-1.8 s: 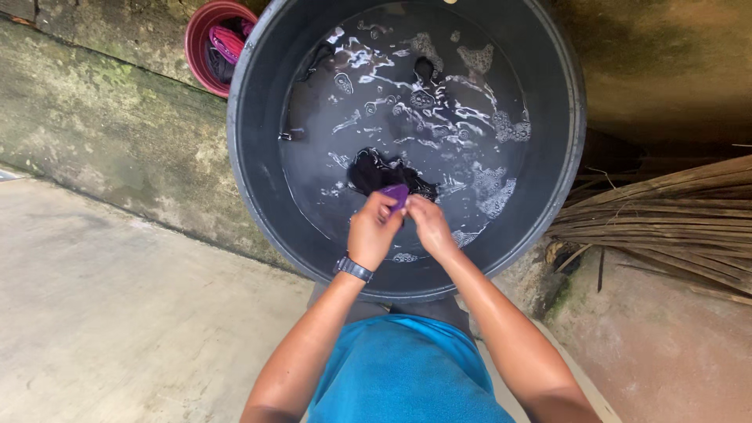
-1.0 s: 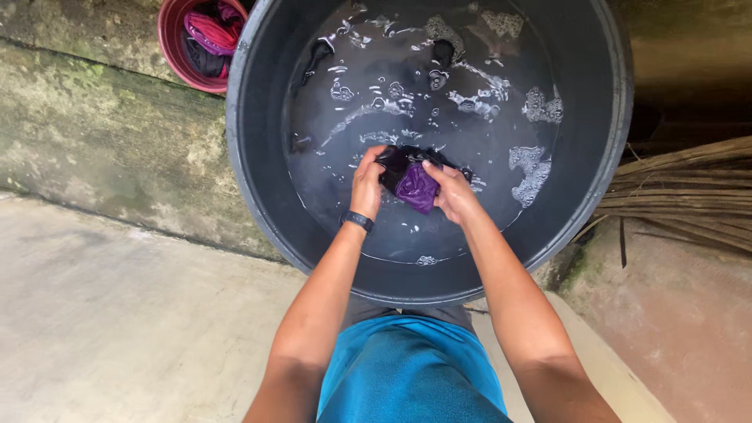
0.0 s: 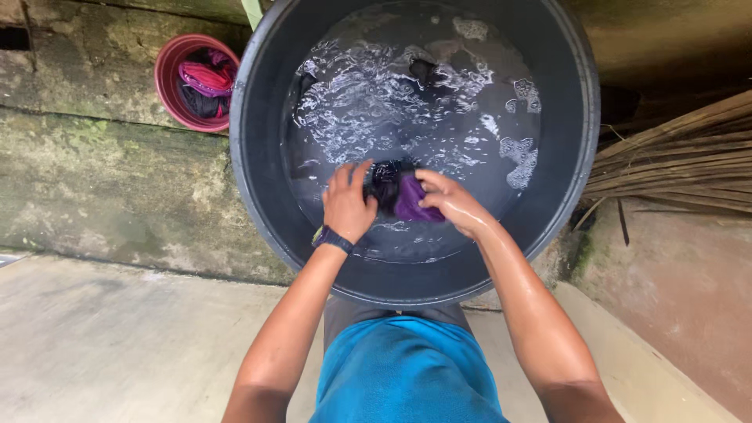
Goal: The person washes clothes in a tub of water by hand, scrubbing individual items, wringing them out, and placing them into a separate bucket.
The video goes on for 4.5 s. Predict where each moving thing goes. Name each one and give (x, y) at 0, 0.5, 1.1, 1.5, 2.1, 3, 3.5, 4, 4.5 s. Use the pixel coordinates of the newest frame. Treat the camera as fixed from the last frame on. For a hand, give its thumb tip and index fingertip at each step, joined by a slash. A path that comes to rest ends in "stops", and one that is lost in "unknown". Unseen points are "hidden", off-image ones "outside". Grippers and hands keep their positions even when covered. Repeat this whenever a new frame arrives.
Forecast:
black and purple garment: (402, 192) (394, 193) (397, 203) (395, 185) (399, 186) (405, 181) (422, 180) (449, 190) (474, 166)
left hand: (370, 188)/(361, 163) (387, 169)/(377, 174) (398, 152)/(398, 156) (385, 142)/(380, 152) (400, 137)/(398, 153) (405, 132)/(397, 140) (405, 216)/(402, 182) (471, 215)/(476, 195) (493, 174)/(478, 171)
right hand: (421, 201)/(409, 176) (418, 175)/(420, 183) (407, 160)/(399, 162) (421, 158)/(408, 168) (411, 149)/(401, 150) (421, 154)/(408, 160) (444, 179)/(423, 168) (460, 161)/(439, 181) (454, 159)/(441, 160)

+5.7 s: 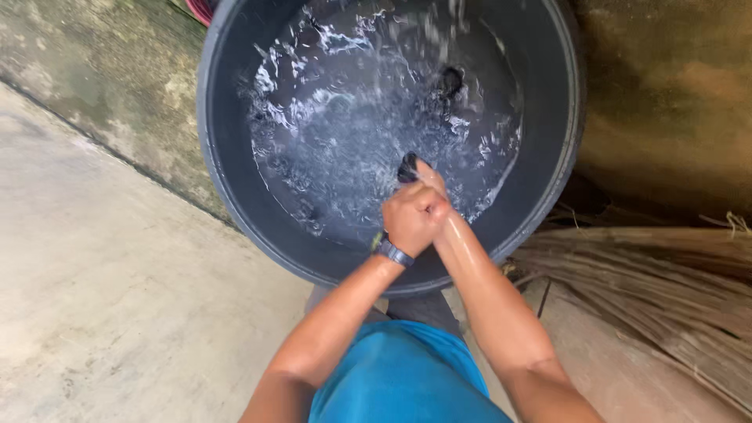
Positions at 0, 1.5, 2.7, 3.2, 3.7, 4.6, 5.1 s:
black and purple garment: (408, 169) (411, 171) (402, 194) (407, 208) (411, 191) (406, 203) (395, 213)
left hand: (422, 187)/(423, 186) (428, 170)/(424, 172) (412, 168)/(406, 164) (413, 229)/(443, 202) (419, 231)/(434, 180) (422, 252)/(424, 236) (429, 248)/(428, 238)
right hand: (415, 154)/(402, 164) (425, 153)/(413, 153) (421, 215)/(409, 182) (423, 221)/(409, 201) (431, 209)/(426, 188) (451, 228)/(423, 202) (425, 221)/(421, 208)

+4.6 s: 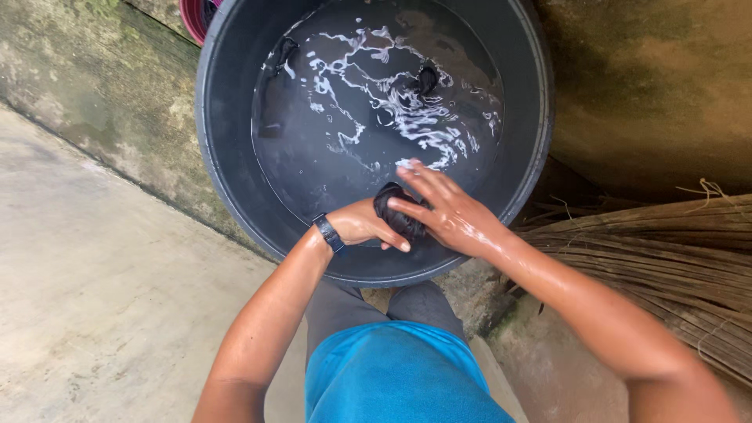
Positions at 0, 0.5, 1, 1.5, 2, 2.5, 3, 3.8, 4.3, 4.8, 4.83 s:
black and purple garment: (399, 209) (390, 220) (395, 218) (400, 204) (366, 194) (248, 105) (204, 18) stops
black sock: (425, 80) (425, 80) (425, 80) (425, 80) (425, 80) (425, 80) (425, 80) (425, 80) (408, 89) (378, 127) (378, 128)
narrow black sock: (284, 54) (284, 54) (284, 54) (284, 54) (284, 54) (284, 54) (284, 54) (284, 54) (269, 92) (269, 112) (269, 116)
left hand: (401, 243)/(403, 227) (410, 240)/(410, 232) (412, 248)/(406, 244) (390, 205)/(391, 194) (343, 194)/(328, 156) (141, 67)/(117, 31) outside (270, 121)/(270, 94) (282, 120)/(281, 101) (289, 149)/(278, 114) (290, 150)/(275, 116)
right hand: (427, 217)/(395, 190) (406, 215)/(401, 202) (406, 221)/(388, 205) (403, 209)/(401, 206) (361, 175)/(351, 126) (179, 76)/(171, 46) (156, 7)/outside (383, 139)/(399, 131) (397, 93)/(404, 92) (380, 116)/(392, 117) (379, 117)/(390, 118)

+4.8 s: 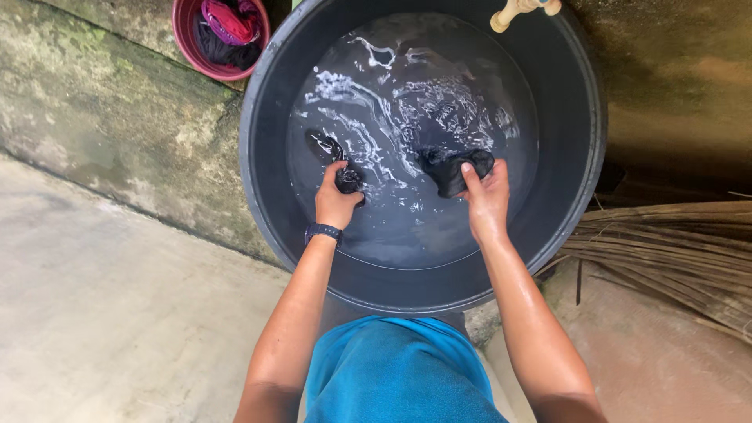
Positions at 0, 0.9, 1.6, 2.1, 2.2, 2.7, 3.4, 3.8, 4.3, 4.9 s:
black sock: (458, 169) (431, 207) (416, 226) (418, 216) (418, 214) (420, 206) (438, 216) (427, 203) (445, 202) (425, 200)
narrow black sock: (336, 163) (391, 200) hidden hidden hidden hidden hidden hidden hidden hidden
left hand: (359, 195)/(341, 162) (409, 227)/(412, 220) (431, 254)/(433, 238) (445, 205)/(441, 213) (444, 203)/(438, 207) (396, 195)/(383, 189) (467, 200)/(457, 203) (400, 173)/(394, 180) (443, 185)/(444, 196) (401, 174)/(396, 185)
right hand: (466, 164)/(476, 161) (461, 187)/(461, 190) (427, 199)/(407, 204) (417, 195)/(407, 201) (427, 191)/(416, 197) (459, 192)/(462, 188) (442, 197)/(433, 191) (453, 187)/(443, 188) (438, 178)/(432, 179) (451, 192)/(437, 194)

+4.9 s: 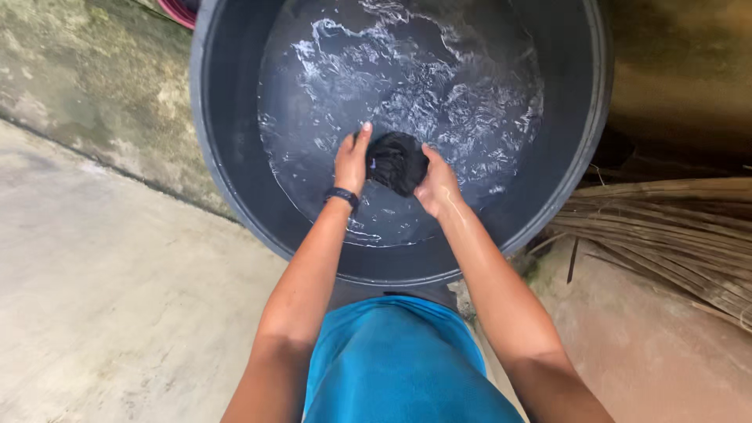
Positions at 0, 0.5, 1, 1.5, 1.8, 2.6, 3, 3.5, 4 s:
black sock: (396, 162) (397, 183) (406, 159) (387, 163) (400, 177) (399, 161) (391, 160) (412, 161) (403, 168)
left hand: (370, 133)/(366, 145) (406, 164)/(394, 158) (420, 153)/(411, 155) (378, 149)/(368, 140) (395, 151)/(392, 149) (377, 151)/(369, 138) (347, 146)/(351, 142) (446, 182)/(442, 177) (386, 140)/(367, 144)
right hand: (423, 153)/(409, 156) (410, 157)/(407, 160) (407, 158)/(401, 161) (417, 156)/(418, 155) (420, 159)/(412, 158) (425, 152)/(422, 146) (429, 168)/(429, 156) (413, 134)/(405, 147) (424, 134)/(414, 141)

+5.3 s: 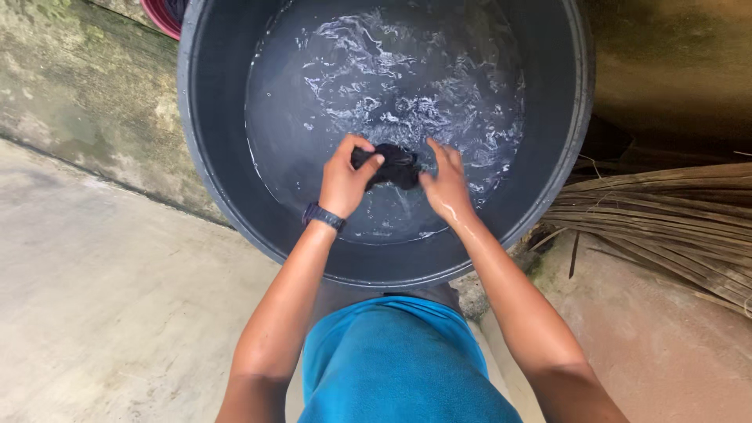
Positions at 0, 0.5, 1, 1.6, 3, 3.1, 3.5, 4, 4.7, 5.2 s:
black sock: (389, 166) (349, 157) (313, 156) (260, 164) (271, 167) (269, 189) (275, 225) (314, 186) (297, 166) (39, 35)
left hand: (379, 156)/(367, 150) (316, 144)/(323, 132) (323, 189)/(339, 147) (264, 186)/(280, 163) (263, 164)/(277, 147) (262, 176)/(273, 167) (272, 209)/(283, 196) (307, 183)/(306, 179) (307, 181)/(305, 163) (78, 56)/outside
right hand: (419, 172)/(428, 143) (369, 181)/(376, 138) (318, 174)/(311, 142) (269, 177)/(247, 123) (280, 187)/(301, 143) (286, 170)/(293, 158) (288, 228)/(275, 238) (319, 180)/(324, 171) (306, 160)/(304, 151) (114, 81)/(97, 56)

